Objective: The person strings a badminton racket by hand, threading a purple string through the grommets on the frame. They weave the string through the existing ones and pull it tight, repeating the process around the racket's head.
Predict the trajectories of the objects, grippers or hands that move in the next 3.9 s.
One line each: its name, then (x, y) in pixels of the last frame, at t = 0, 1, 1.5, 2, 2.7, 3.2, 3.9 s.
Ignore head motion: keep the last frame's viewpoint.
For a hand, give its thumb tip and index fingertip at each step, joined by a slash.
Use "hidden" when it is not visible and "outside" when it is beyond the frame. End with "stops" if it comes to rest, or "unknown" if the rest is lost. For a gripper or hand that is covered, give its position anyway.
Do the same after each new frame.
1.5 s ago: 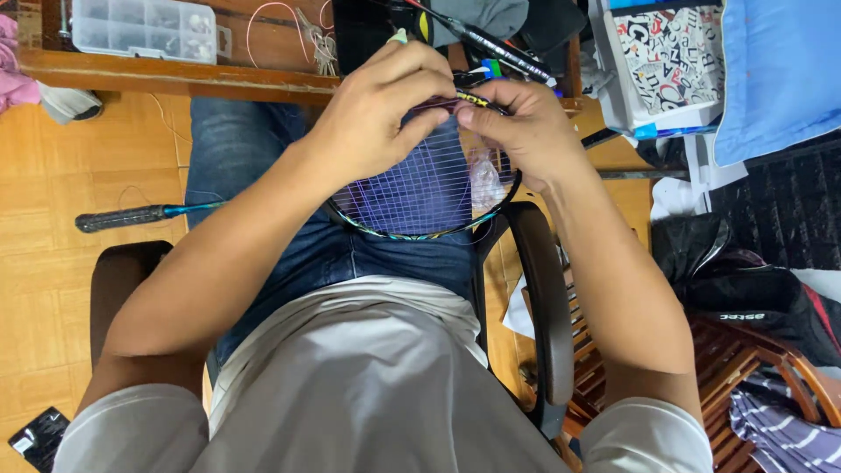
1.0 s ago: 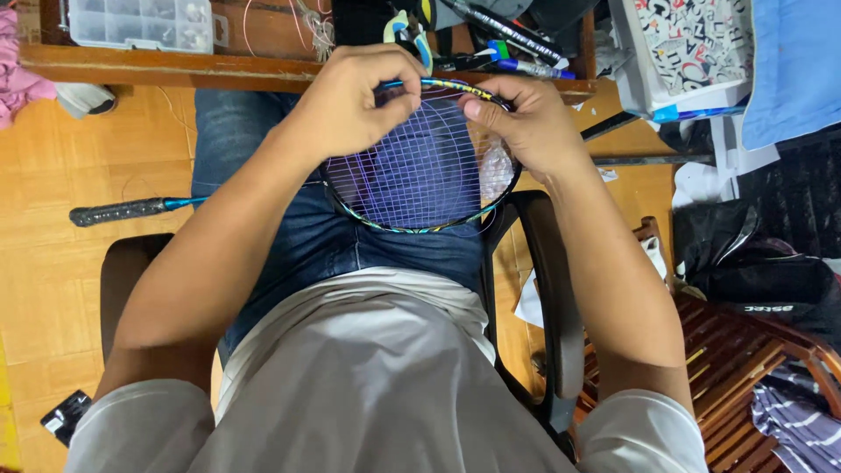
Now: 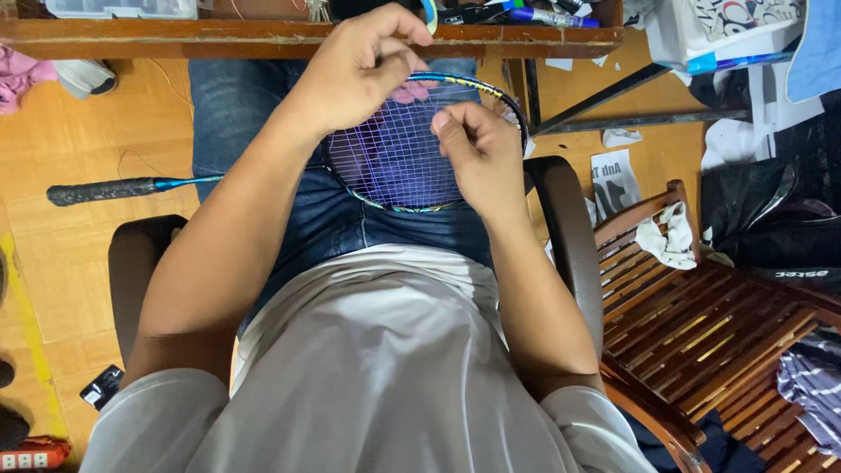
black and teal badminton racket: (401, 147) (407, 147) (404, 149) (405, 158) (433, 120) outside outside
purple racket string: (431, 116) (438, 103) (439, 99) (439, 94) (640, 95) (801, 97) hidden
left hand: (410, 62)/(425, 41) (416, 68)/(427, 26) (416, 72)/(431, 30) (439, 85)/(442, 80) (376, 118)/(387, 129) outside outside
right hand: (438, 116)/(435, 129) (440, 105)/(438, 122) (442, 106)/(440, 116) (440, 94)/(448, 101) (527, 102)/(519, 97) outside (686, 96)/(683, 87)

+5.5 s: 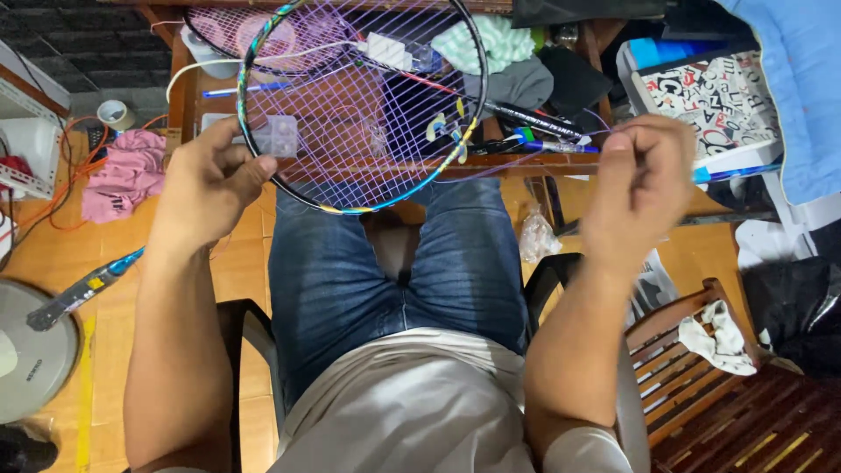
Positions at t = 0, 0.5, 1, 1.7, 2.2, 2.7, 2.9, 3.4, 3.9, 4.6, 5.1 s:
black and teal badminton racket: (360, 102) (354, 107) (347, 117) (351, 117) (351, 118) (353, 119) (355, 119) (351, 118) (351, 118) (360, 108) (348, 105)
purple racket string: (539, 155) (457, 185) (446, 173) (443, 176) (442, 176) (443, 177) (443, 177) (446, 177) (446, 175) (465, 158) (455, 133)
right hand: (607, 134)/(603, 149) (507, 153)/(503, 154) (462, 172)/(456, 175) (459, 175)/(454, 178) (460, 175)/(455, 180) (460, 175)/(455, 181) (463, 175)/(456, 181) (460, 175)/(457, 176) (463, 173)/(460, 176) (479, 156)/(474, 156) (467, 131)/(462, 124)

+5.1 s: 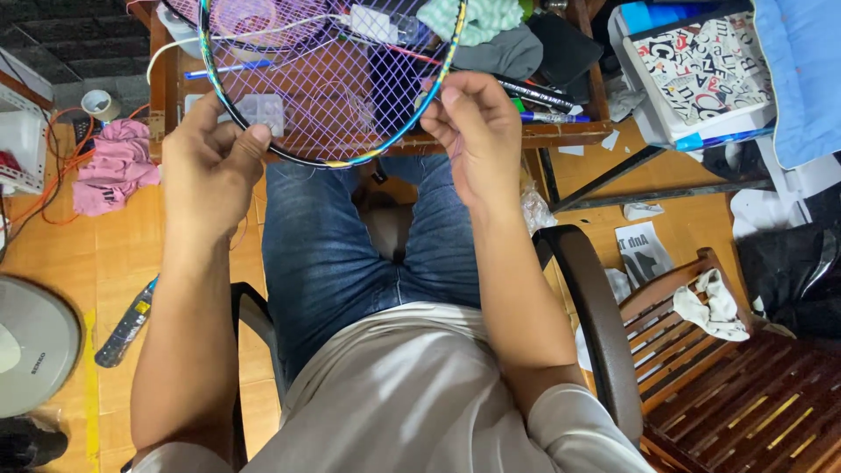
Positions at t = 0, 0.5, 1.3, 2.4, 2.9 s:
black and teal badminton racket: (328, 68) (311, 63) (336, 50) (359, 53) (386, 67)
purple racket string: (440, 95) (426, 66) (437, 58) (455, 57) (452, 79)
left hand: (265, 128)/(255, 93) (262, 115)/(250, 88) (288, 126)/(238, 89) (305, 133)/(272, 89) (349, 104)/(349, 74)
right hand: (452, 92)/(447, 85) (438, 63)/(428, 60) (443, 49)/(446, 64) (462, 49)/(458, 59) (469, 77)/(466, 80)

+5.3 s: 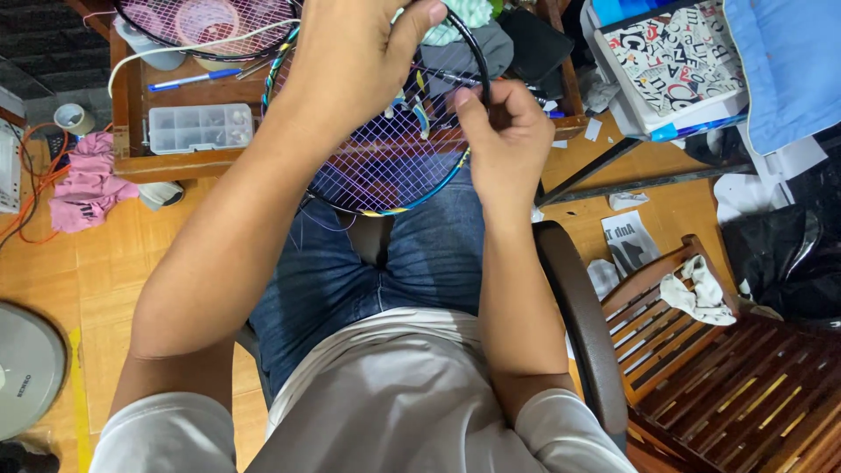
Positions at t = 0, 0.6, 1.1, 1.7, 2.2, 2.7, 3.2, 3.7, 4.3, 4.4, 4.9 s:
black and teal badminton racket: (388, 138) (390, 143) (398, 147) (401, 154) (398, 160) (411, 175) (405, 180) (409, 198) (406, 214) (406, 215) (403, 222)
purple racket string: (449, 100) (464, 116) (458, 111) (457, 112) (462, 115) (452, 117) (461, 121) (446, 139) (445, 160) (441, 160) (434, 172)
left hand: (433, 10)/(425, 4) (461, 119)/(447, 104) (409, 50)/(433, 19) (396, 58)/(430, 36) (450, 122)/(449, 98) (425, 117)/(431, 86) (450, 132)/(442, 117) (424, 155)/(422, 123) (437, 163)/(433, 151) (431, 160)/(424, 150) (423, 171)/(418, 160)
right hand: (464, 95)/(467, 102) (475, 111)/(472, 115) (477, 109)/(478, 116) (473, 112)/(474, 107) (477, 109)/(471, 112) (475, 121)/(477, 120) (475, 125)/(472, 121) (467, 143)/(466, 138) (459, 164)/(457, 161) (455, 163)/(458, 164) (448, 173)/(449, 169)

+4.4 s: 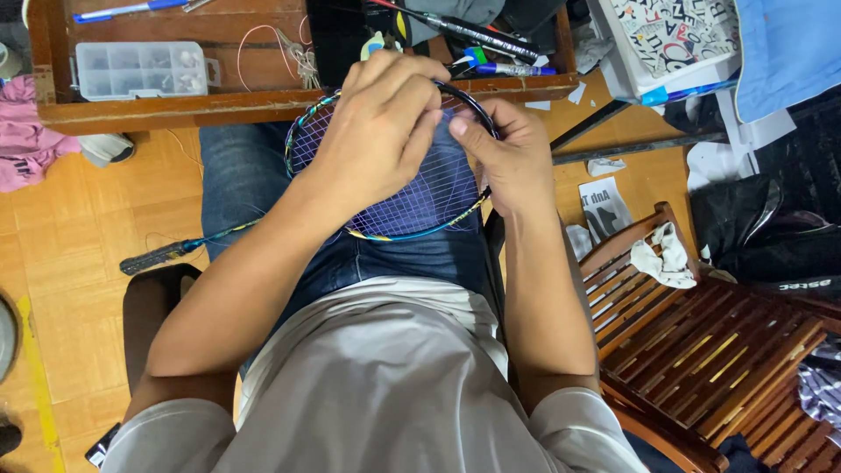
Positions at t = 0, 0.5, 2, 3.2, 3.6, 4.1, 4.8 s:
black and teal badminton racket: (405, 179) (401, 186) (387, 197) (376, 187) (377, 189) (377, 190) (388, 199)
purple racket string: (445, 118) (437, 132) (402, 145) (399, 130) (399, 144) (399, 143) (409, 138)
left hand: (437, 118)/(431, 106) (426, 130)/(423, 117) (390, 158)/(387, 144) (393, 123)/(388, 121) (390, 119)/(389, 116) (392, 120)/(390, 117) (398, 120)/(396, 123)
right hand: (459, 123)/(461, 124) (451, 133)/(451, 129) (413, 156)/(411, 149) (401, 135)/(407, 130) (403, 151)/(408, 160) (401, 147)/(407, 158) (416, 137)/(422, 131)

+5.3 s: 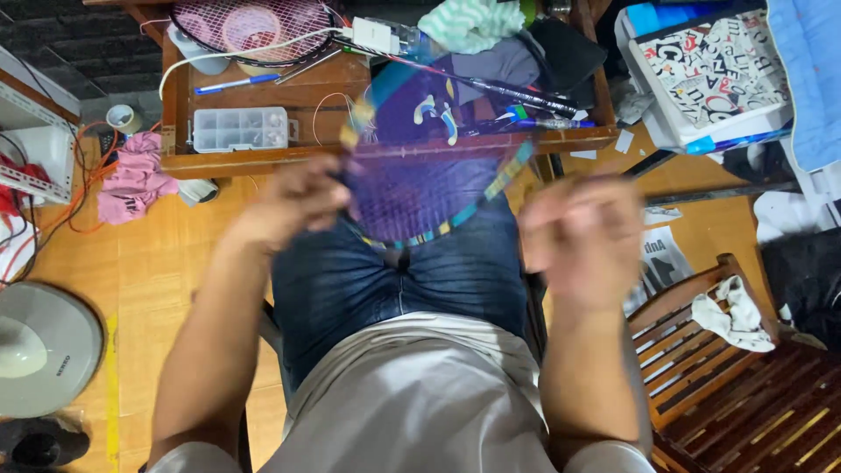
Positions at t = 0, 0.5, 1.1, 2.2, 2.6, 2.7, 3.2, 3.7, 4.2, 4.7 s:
black and teal badminton racket: (434, 155) (310, 68) (32, 70) (277, 77) (304, 85) (307, 85) (298, 88) (289, 86) (288, 78) (303, 79)
purple racket string: hidden hidden hidden (433, 201) (429, 215) (427, 218) (418, 179) (419, 179) (441, 154) (441, 157)
left hand: (337, 192)/(347, 174) (238, 142)/(227, 128) (34, 134)/(38, 137) (207, 148)/(203, 135) (231, 145)/(232, 139) (231, 144)/(234, 139) (232, 143)/(237, 140) (224, 140)/(227, 133) (224, 136)/(221, 124) (234, 142)/(234, 134)
right hand: (593, 212)/(590, 209) (540, 145)/(537, 145) (571, 156)/(575, 150) (499, 148)/(494, 146) (440, 124)/(441, 123) (438, 118)/(437, 116) (421, 101)/(420, 101) (408, 96)/(406, 95) (421, 66)/(405, 70) (423, 74)/(405, 85)

